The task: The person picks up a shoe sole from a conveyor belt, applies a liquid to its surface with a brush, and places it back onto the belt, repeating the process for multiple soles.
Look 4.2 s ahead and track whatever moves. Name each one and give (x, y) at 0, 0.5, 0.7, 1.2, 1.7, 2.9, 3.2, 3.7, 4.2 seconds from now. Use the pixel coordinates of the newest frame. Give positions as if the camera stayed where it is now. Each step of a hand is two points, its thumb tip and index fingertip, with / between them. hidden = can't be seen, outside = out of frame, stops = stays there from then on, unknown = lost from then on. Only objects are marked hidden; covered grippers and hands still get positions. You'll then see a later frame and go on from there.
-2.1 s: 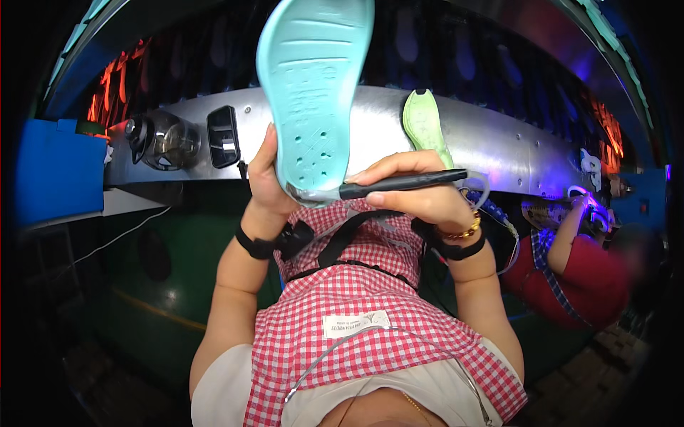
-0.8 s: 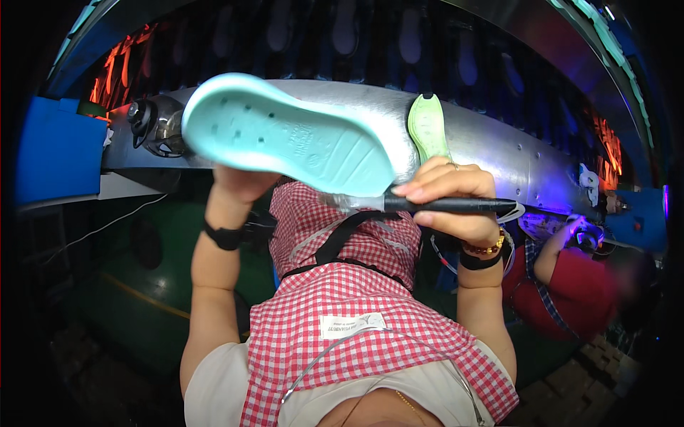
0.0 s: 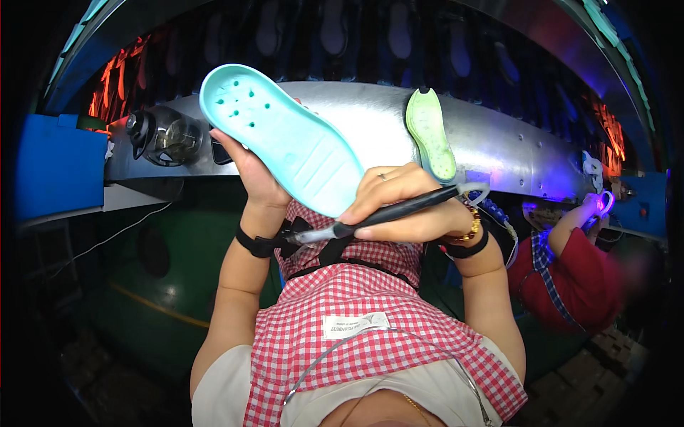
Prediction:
black-handled glue brush: (379, 215) (381, 163) (373, 187) (377, 175) (395, 200) (396, 131) (440, 134) (454, 135) (459, 154)
turquoise shoe sole: (284, 139) (279, 109) (297, 103) (300, 95) (357, 140) (341, 122) (267, 12) hidden hidden
left hand: (214, 131)/(274, 92) (211, 122)/(275, 82) (239, 129)/(300, 93) (240, 118)/(291, 89) (314, 124)/(341, 128) (308, 123)/(334, 118) (178, 38)/(261, 13) unknown
right hand: (366, 222)/(354, 206) (384, 169)/(371, 154) (370, 187)/(358, 171) (368, 188)/(353, 169) (386, 207)/(369, 199) (384, 122)/(384, 104) (450, 142)/(435, 129) (455, 144)/(454, 127) (461, 159)/(460, 145)

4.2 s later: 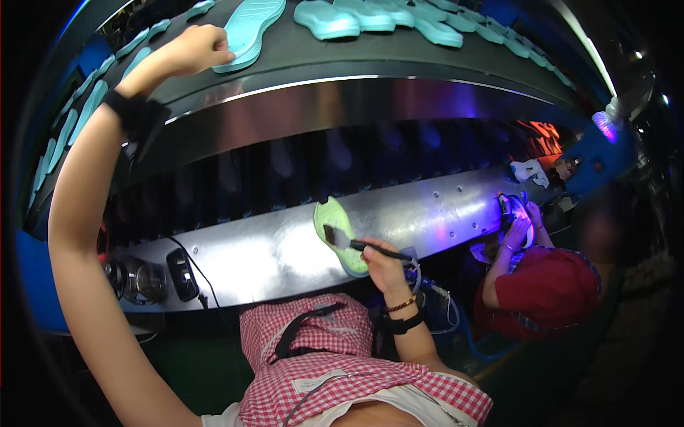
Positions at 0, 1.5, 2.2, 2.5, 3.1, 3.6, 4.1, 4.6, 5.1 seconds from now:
black-handled glue brush: (366, 247) (283, 269) (280, 289) (284, 293) (287, 289) (306, 308) (305, 294) (285, 272) (281, 308)
turquoise shoe sole: (249, 30) (241, 271) (209, 261) (199, 260) (246, 243) (267, 282) (243, 279) (253, 279) (225, 276)
left hand: (235, 53)/(222, 49) (204, 262)/(242, 243) (170, 272)/(202, 232) (158, 272)/(187, 228) (216, 258)/(244, 245) (235, 274)/(260, 276) (195, 277)/(225, 273) (204, 261)/(247, 238) (175, 269)/(220, 234)
right hand: (368, 251)/(364, 238) (276, 280)/(268, 269) (279, 300)/(266, 288) (287, 301)/(274, 291) (284, 306)/(272, 295) (303, 315)/(288, 313) (311, 303)/(297, 297) (277, 284)/(269, 273) (276, 321)/(262, 310)

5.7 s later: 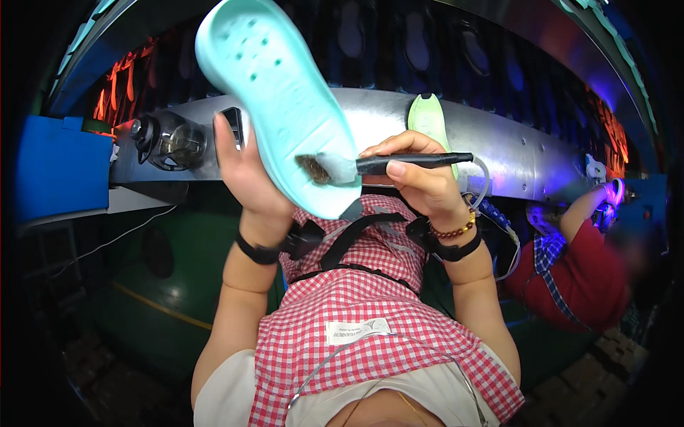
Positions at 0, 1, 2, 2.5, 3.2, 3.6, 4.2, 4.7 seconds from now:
black-handled glue brush: (385, 164) (386, 195) (401, 206) (413, 166) (362, 126) (374, 113) (384, 116) (342, 124)
turquoise shoe sole: (284, 107) (310, 97) (346, 170) (326, 154) (340, 124) (330, 123) (318, 117) (321, 129)
left hand: (210, 125)/(281, 81) (250, 107)/(297, 85) (314, 148)/(340, 151) (293, 138)/(319, 133) (317, 124)/(336, 113) (309, 123)/(325, 110) (282, 118)/(319, 113) (301, 122)/(323, 116)
right hand: (392, 170)/(379, 153) (376, 210)/(362, 193) (407, 214)/(386, 207) (417, 178)/(401, 165) (344, 135)/(339, 142) (352, 117)/(355, 119) (376, 119)/(370, 106) (330, 131)/(334, 104)

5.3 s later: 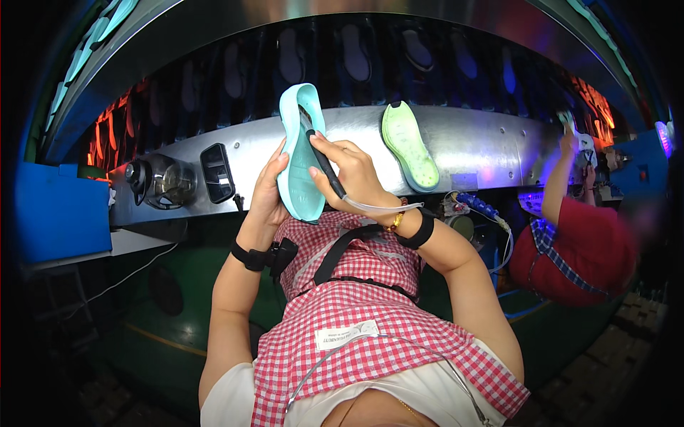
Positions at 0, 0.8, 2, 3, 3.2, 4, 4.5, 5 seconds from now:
black-handled glue brush: (322, 160) (348, 157) (409, 141) (441, 149) (434, 138) (342, 128) (355, 177) (343, 185)
turquoise shoe sole: (302, 153) (285, 146) outside outside outside hidden hidden hidden
turquoise shoe sole: hidden hidden outside outside outside (319, 175) (289, 165) (272, 158)
left hand: (287, 153)/(302, 133) (251, 150)/(288, 140) (107, 23)/outside outside (180, 67)/(204, 46) (270, 155)/(323, 139) (238, 155)/(294, 133) (219, 162)/(274, 121)
right hand: (318, 172)/(316, 138) (340, 165)/(329, 148) (428, 150)/(412, 127) (438, 150)/(433, 138) (431, 140)/(428, 127) (336, 130)/(331, 123) (346, 184)/(336, 172) (344, 198)/(328, 180)

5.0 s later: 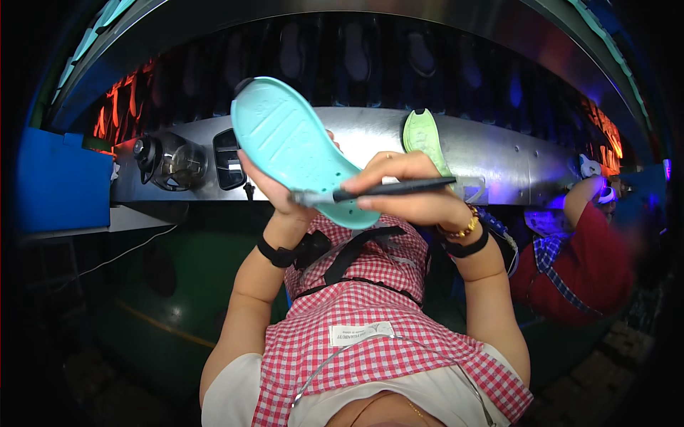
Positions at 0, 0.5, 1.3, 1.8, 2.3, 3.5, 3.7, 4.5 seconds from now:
black-handled glue brush: (374, 190) (390, 186) (401, 223) (407, 213) (416, 217) (394, 225) (391, 192) (385, 198)
turquoise shoe sole: (299, 152) (266, 134) (358, 139) (353, 176) (316, 158) (285, 163) (280, 149) (307, 115)
left hand: (240, 148)/(304, 113) (195, 159)/(260, 97) (307, 146)/(344, 146) (299, 162)/(329, 166) (240, 137)/(294, 121) (188, 151)/(258, 105) (186, 132)/(253, 96) (255, 126)/(307, 106)
right hand: (372, 203)/(359, 183) (382, 203)/(371, 186) (390, 234)/(375, 216) (414, 225)/(398, 217) (409, 227)/(403, 207) (391, 237)/(377, 222) (398, 200)/(386, 184) (381, 207)/(368, 191)

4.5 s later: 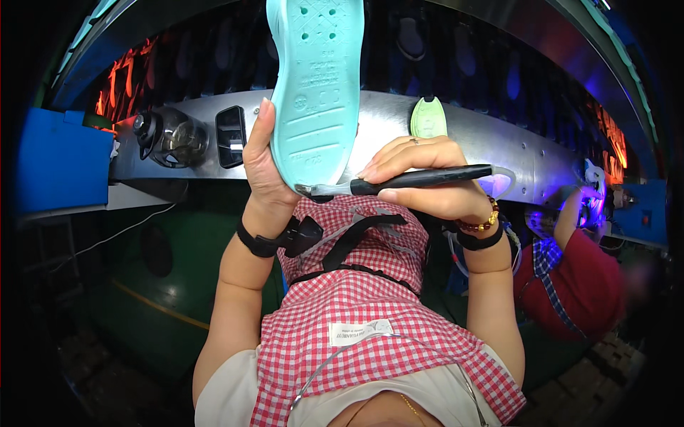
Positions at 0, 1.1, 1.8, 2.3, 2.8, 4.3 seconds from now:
black-handled glue brush: (393, 180) (435, 187) (457, 163) (467, 147) (468, 147) (452, 150)
turquoise shoe sole: (316, 91) (349, 152) (316, 71) hidden hidden hidden
left hand: (262, 100)/(316, 83) (320, 136)/(343, 130) (224, 94)/(280, 78) unknown
right hand: (389, 190)/(377, 172) (430, 197)/(413, 184) (470, 170)/(459, 152) (474, 150)/(467, 138) (472, 148)/(466, 139) (457, 151)/(451, 142)

